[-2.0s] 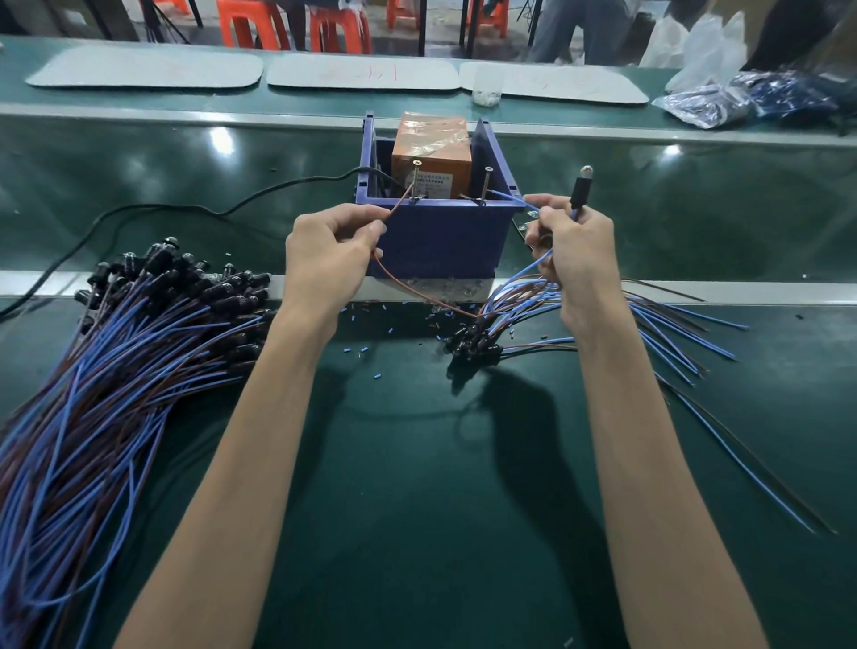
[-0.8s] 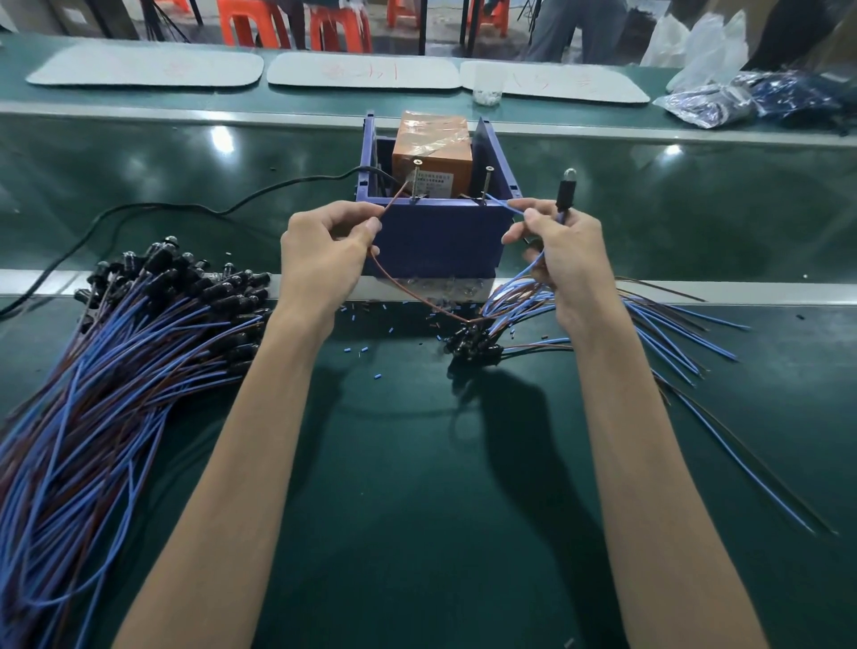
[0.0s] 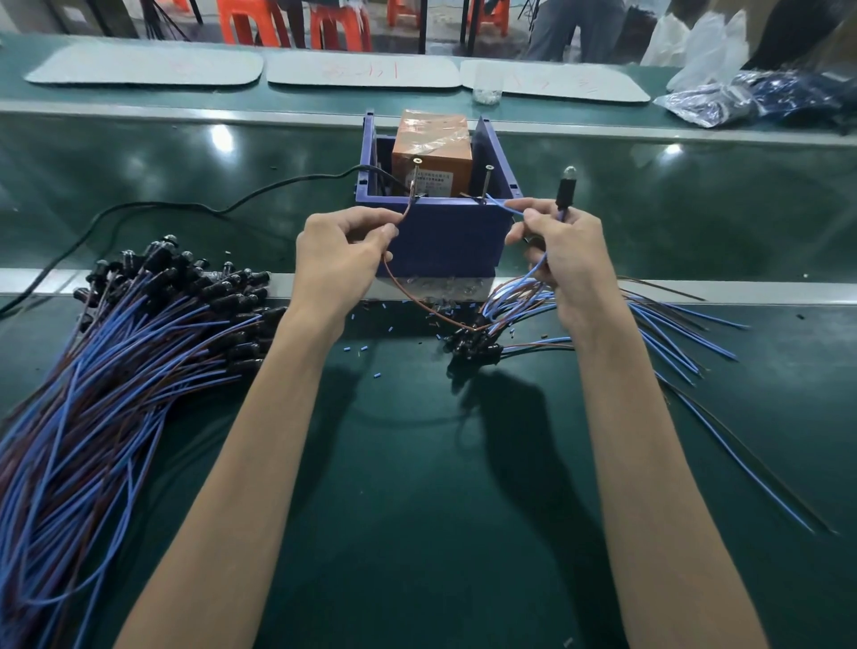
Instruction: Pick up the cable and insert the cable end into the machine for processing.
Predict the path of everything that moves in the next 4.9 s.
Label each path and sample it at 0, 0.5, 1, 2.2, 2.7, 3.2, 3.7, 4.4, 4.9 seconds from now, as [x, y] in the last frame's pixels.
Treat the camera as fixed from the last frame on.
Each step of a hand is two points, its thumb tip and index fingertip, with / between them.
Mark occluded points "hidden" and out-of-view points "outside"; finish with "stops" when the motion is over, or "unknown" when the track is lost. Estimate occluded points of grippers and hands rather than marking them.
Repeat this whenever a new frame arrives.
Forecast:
blue and brown cable with bulb socket: [538, 265] [537, 265] [535, 259] [499, 300] hidden hidden hidden hidden hidden
blue and brown cable with bulb socket: hidden hidden hidden hidden hidden hidden hidden [313, 319] [425, 255]
left hand: [388, 227]/[402, 214] [391, 228]/[403, 210] [400, 266]/[415, 260] [279, 364]/[294, 340] [289, 338]/[304, 324] [283, 368]/[275, 342] [291, 346]/[284, 327] [485, 216]/[492, 214] [370, 176]/[349, 213]
right hand: [529, 216]/[505, 206] [527, 217]/[502, 207] [543, 202]/[513, 213] [493, 311]/[471, 276] [467, 290]/[460, 270] [452, 288]/[446, 272] [447, 286]/[439, 270] [435, 278]/[422, 278] [439, 236]/[432, 254]

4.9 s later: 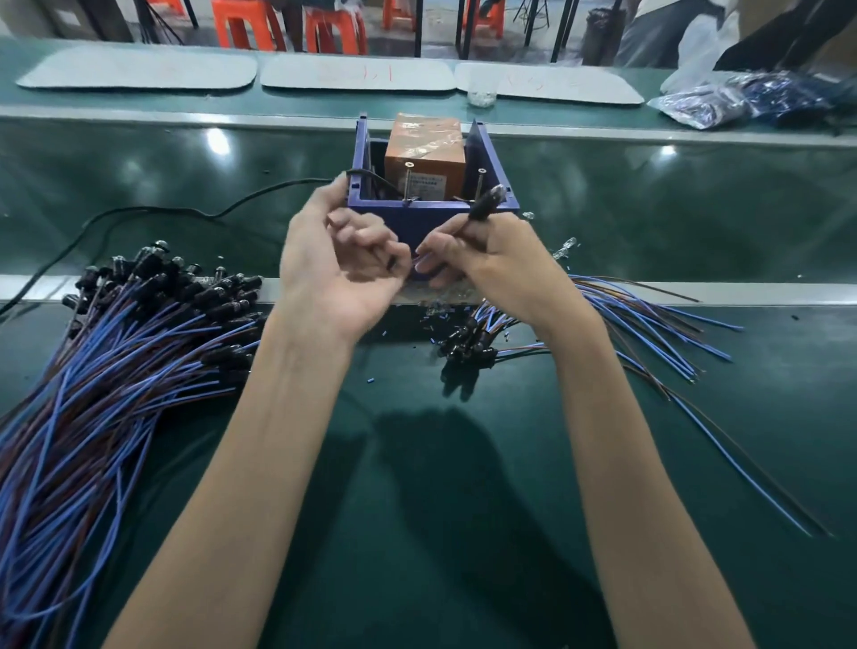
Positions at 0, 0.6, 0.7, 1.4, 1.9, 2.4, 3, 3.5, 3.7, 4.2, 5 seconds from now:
blue and brown cable with bulb socket: [416, 260] [413, 260] [417, 257] [458, 269] [476, 322] [494, 329] [480, 341] [495, 320] [489, 307] [514, 281] [528, 249]
left hand: [360, 180]/[338, 218] [387, 241]/[425, 261] [354, 256]/[391, 257] [342, 202]/[376, 200] [395, 181]/[416, 220] [437, 195]/[449, 226] [404, 186]/[414, 211] [391, 181]/[401, 164] [357, 197]/[390, 167] [374, 167]/[369, 150] [367, 139]/[370, 143]
right hand: [430, 240]/[423, 258] [483, 188]/[464, 219] [495, 196]/[476, 218] [535, 176]/[518, 166] [492, 178]/[478, 198] [456, 204]/[458, 208] [504, 176]/[503, 186] [531, 176]/[510, 169] [541, 190]/[529, 164] [563, 155]/[540, 158] [526, 144]/[522, 155]

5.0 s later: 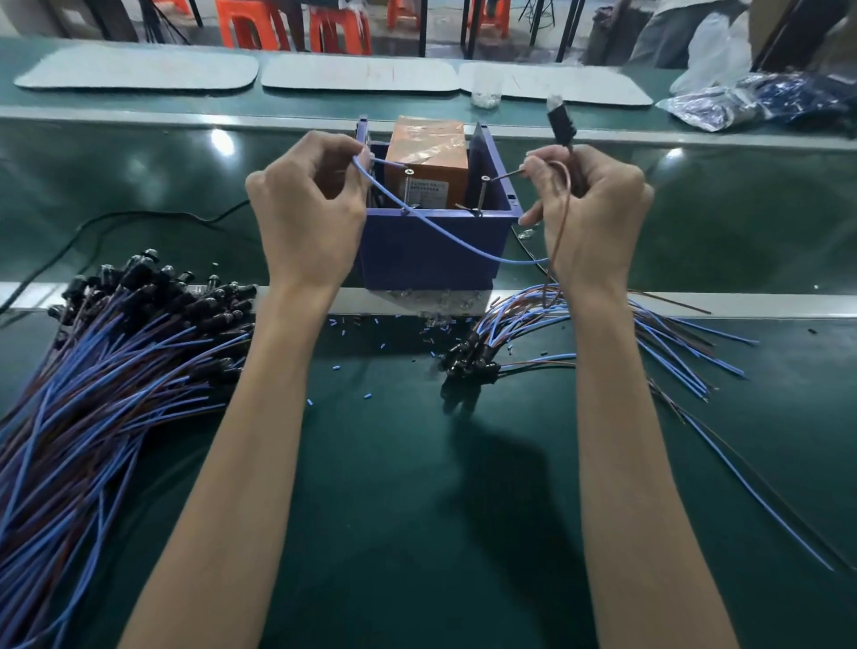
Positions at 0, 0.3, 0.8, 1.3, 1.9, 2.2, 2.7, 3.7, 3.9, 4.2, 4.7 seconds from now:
left hand: [365, 147]/[368, 151] [365, 155]/[368, 157] [371, 165]/[376, 164] [369, 172]/[374, 170] [371, 179]/[376, 177] [362, 168]/[370, 170] [357, 169]/[363, 168] [354, 162]/[359, 159] [350, 151]/[355, 148] [357, 157]/[363, 154] [359, 169]/[365, 165]
right hand: [532, 152]/[528, 164] [526, 156]/[520, 165] [525, 160]/[519, 168] [531, 159]/[525, 167] [527, 185]/[519, 183] [527, 179]/[521, 182] [523, 178]/[518, 181] [535, 173]/[528, 174] stops

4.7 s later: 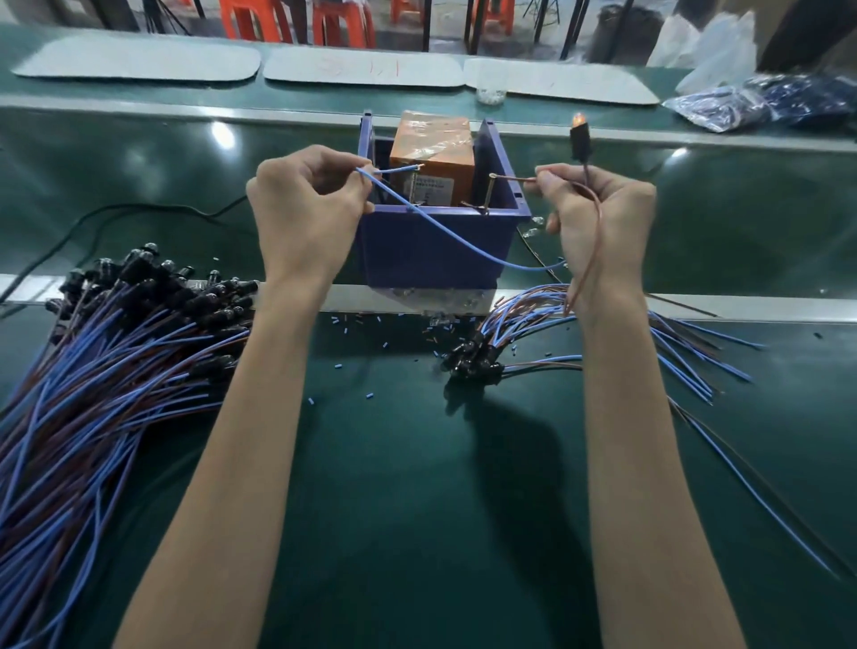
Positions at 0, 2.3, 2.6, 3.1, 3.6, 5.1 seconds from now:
blue and brown cable with bulb socket: [540, 269] [630, 191] [542, 335] hidden hidden hidden
blue and brown cable with bulb socket: hidden hidden hidden [233, 334] [464, 212] [525, 278]
left hand: [365, 164]/[371, 161] [274, 346]/[272, 328] [282, 351]/[274, 330] [323, 296]/[316, 282] [521, 159]/[526, 130] [421, 148]/[415, 127]
right hand: [543, 174]/[536, 175] [611, 183]/[605, 135] [498, 357]/[476, 335] [468, 319]/[461, 299] [463, 209]/[446, 219] [560, 115]/[565, 66]

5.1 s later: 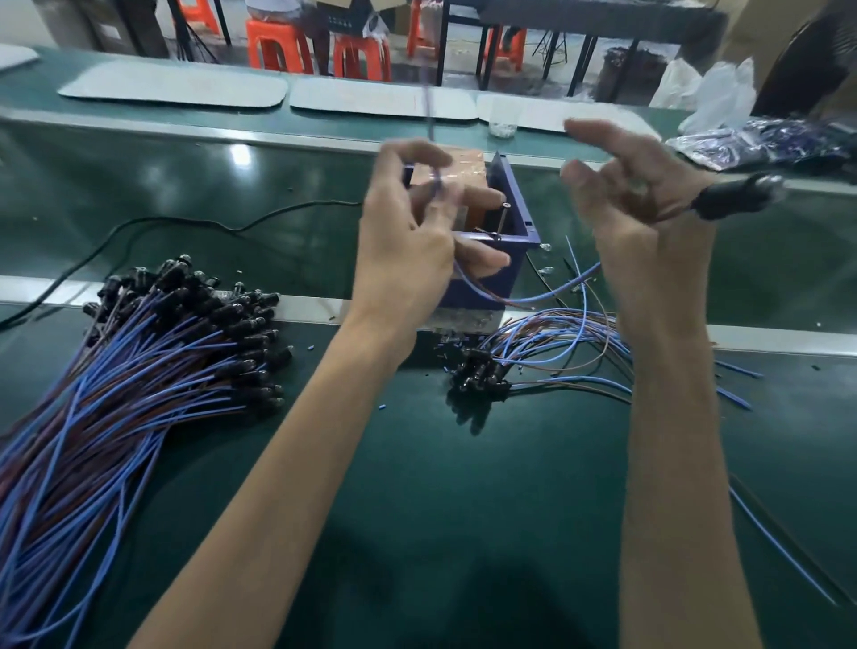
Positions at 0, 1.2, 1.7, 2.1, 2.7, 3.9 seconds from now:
blue and brown cable with bulb socket: [536, 298] [541, 322] [568, 272] [566, 277] [557, 284] [547, 304]
left hand: [446, 179]/[443, 162] [518, 240]/[529, 210] [404, 165]/[406, 169] [364, 159]/[367, 191] [365, 178]/[380, 176] [411, 210]/[416, 198]
right hand: [571, 156]/[576, 116] [518, 219]/[518, 218] [591, 170]/[602, 184] [588, 173]/[584, 182] [591, 184]/[579, 190] [567, 197]/[554, 195]

